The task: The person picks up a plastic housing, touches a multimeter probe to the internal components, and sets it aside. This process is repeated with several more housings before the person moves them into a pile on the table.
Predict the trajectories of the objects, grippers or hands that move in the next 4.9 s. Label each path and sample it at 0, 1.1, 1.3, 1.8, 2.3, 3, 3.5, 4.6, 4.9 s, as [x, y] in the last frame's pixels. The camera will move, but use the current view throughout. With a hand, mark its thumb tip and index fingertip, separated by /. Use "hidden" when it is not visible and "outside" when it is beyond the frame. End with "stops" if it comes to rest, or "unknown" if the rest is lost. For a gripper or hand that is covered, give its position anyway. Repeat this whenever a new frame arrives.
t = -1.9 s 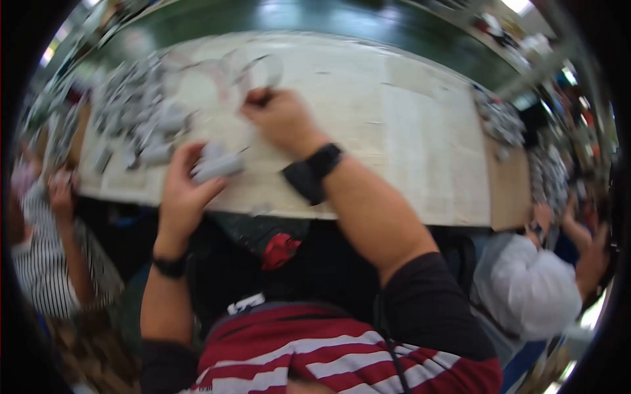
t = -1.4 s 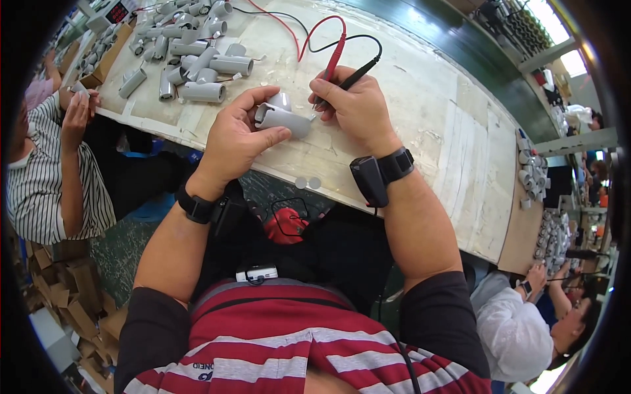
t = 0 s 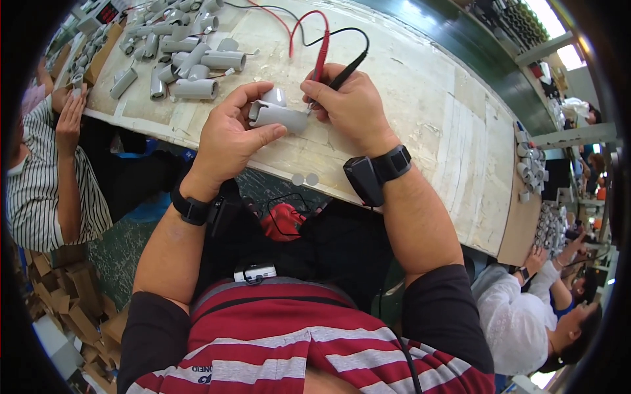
red and black multimeter probes: [328, 73] [298, 70] [298, 71] [296, 68] [294, 68] [293, 68] [326, 50] [364, 60] [357, 56]
gray plastic housing: [279, 115] [255, 114] [256, 115] [261, 116] [265, 117] [259, 117] [232, 122] [135, 104] [137, 76]
left hand: [282, 128]/[273, 87] [253, 124]/[248, 85] [253, 125]/[248, 84] [257, 124]/[252, 79] [260, 127]/[258, 81] [260, 123]/[257, 81] [232, 127]/[227, 91] [141, 94]/[126, 98] [144, 70]/[124, 80]
right hand: [305, 82]/[307, 88] [285, 92]/[291, 87] [285, 91]/[289, 87] [284, 91]/[288, 86] [283, 90]/[287, 85] [285, 88]/[290, 86] [319, 64]/[326, 68] [342, 64]/[342, 65] [335, 61]/[336, 62]

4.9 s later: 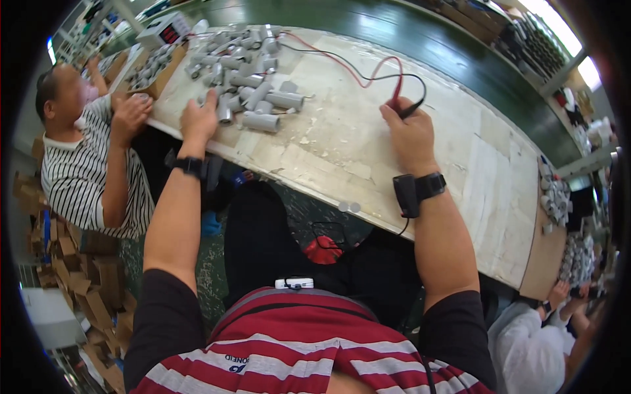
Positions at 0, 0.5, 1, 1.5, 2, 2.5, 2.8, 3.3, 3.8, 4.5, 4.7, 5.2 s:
red and black multimeter probes: [400, 105] [404, 110] [411, 110] [401, 109] [416, 102] [416, 110] [416, 108] [422, 103] [421, 101] [426, 104] stops
gray plastic housing: [208, 98] [226, 90] stops
left hand: [215, 94]/[195, 99] [446, 391]/[456, 355] outside/[477, 364] [484, 389]/[519, 351] [398, 73]/[406, 68] [385, 105]/[391, 106] [396, 106]/[398, 110] [388, 112]/[384, 117] [385, 109]/[379, 114] [388, 108]/[384, 113] stops
right hand: [383, 109]/[384, 110] [390, 111]/[391, 115] [394, 110]/[395, 114] [386, 109]/[388, 110] [404, 101]/[405, 106] [405, 106]/[405, 110] [406, 104]/[407, 107] [412, 98]/[409, 103] [409, 98]/[407, 102] [414, 96]/[409, 98] stops

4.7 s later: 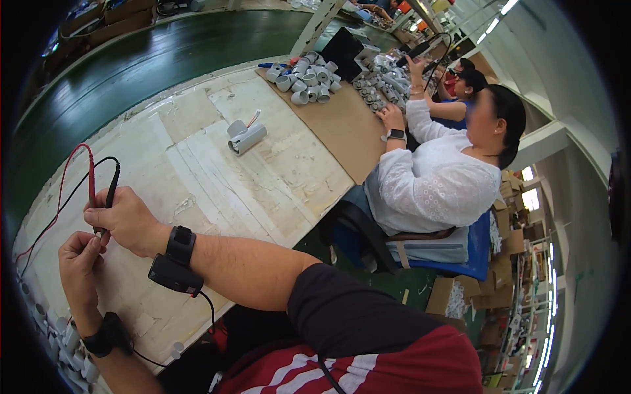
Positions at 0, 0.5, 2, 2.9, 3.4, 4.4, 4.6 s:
red and black multimeter probes: [102, 195] [104, 202] [98, 271] [92, 264] [87, 273] stops
left hand: [95, 236]/[98, 244] [94, 238]/[97, 246] [108, 307]/[112, 306] [103, 314]/[109, 315] [96, 314]/[100, 314] stops
right hand: [88, 211]/[89, 215] [89, 210]/[90, 213] [92, 291]/[91, 289] [87, 290]/[88, 290] [83, 296]/[87, 295] stops

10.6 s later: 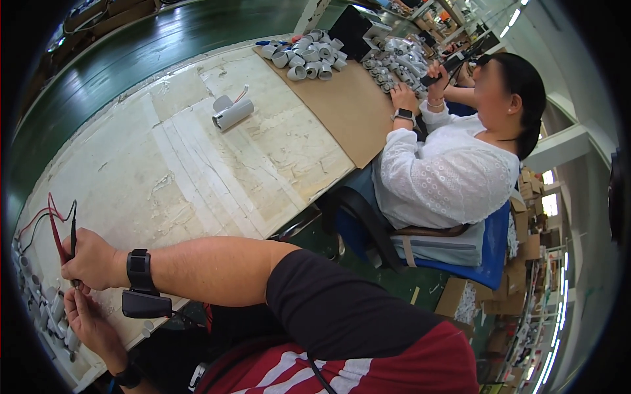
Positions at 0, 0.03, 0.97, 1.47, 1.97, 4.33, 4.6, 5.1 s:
red and black multimeter probes: [68, 251] [69, 251] [69, 216] [68, 209] [75, 205] [81, 243] stops
gray plastic housing: [233, 113] [233, 113] [233, 113] [237, 110] [100, 300] [99, 312] stops
left hand: [75, 293]/[77, 288] [75, 293]/[76, 288] [165, 236]/[159, 209] [226, 124]/[228, 109] [116, 311]/[79, 264] [112, 316]/[82, 294] stops
right hand: [68, 273]/[72, 274] [68, 272]/[72, 273] [59, 238]/[63, 239] [67, 232]/[69, 231] [70, 228]/[72, 231] [81, 267]/[86, 266] stops

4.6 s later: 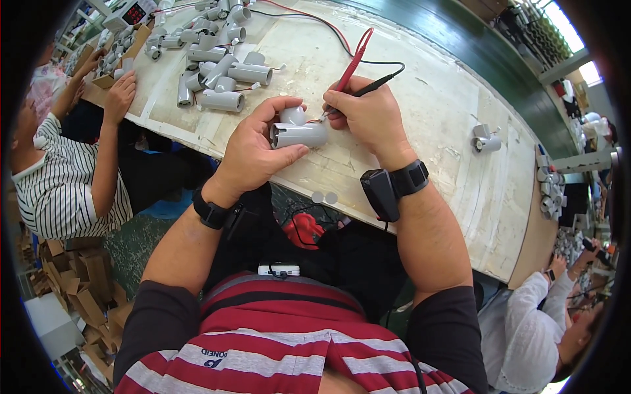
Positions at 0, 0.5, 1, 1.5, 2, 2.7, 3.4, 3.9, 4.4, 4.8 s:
red and black multimeter probes: [354, 86] [358, 90] [357, 90] [389, 85] [392, 82] [393, 84] [396, 52] [362, 69] [371, 63] [379, 78]
gray plastic housing: [298, 132] [294, 128] [291, 132] [278, 110] [212, 74] [182, 79] hidden hidden hidden hidden
gray plastic housing: [486, 142] [486, 142] [486, 142] [486, 142] [486, 142] [486, 142] [486, 142] [488, 139] [430, 157] [301, 120]
pile of gray plastic housings: [212, 57] [212, 57] [212, 57] [207, 47] [194, 40] stops
left hand: [307, 150]/[301, 102] [298, 146]/[299, 100] [305, 149]/[312, 109] [298, 119]/[297, 78] [234, 86]/[229, 54] [186, 86]/[156, 63] [447, 142]/[475, 107] [473, 147]/[474, 141] [416, 174]/[435, 122] [303, 128]/[299, 91]
right hand: [328, 93]/[329, 98] [334, 95]/[334, 99] [334, 95]/[334, 100] [369, 77]/[363, 78] [372, 75]/[367, 76] [370, 77]/[366, 79] [366, 75]/[360, 79] [345, 75]/[343, 76] [346, 75]/[344, 73] [352, 78]/[349, 83]

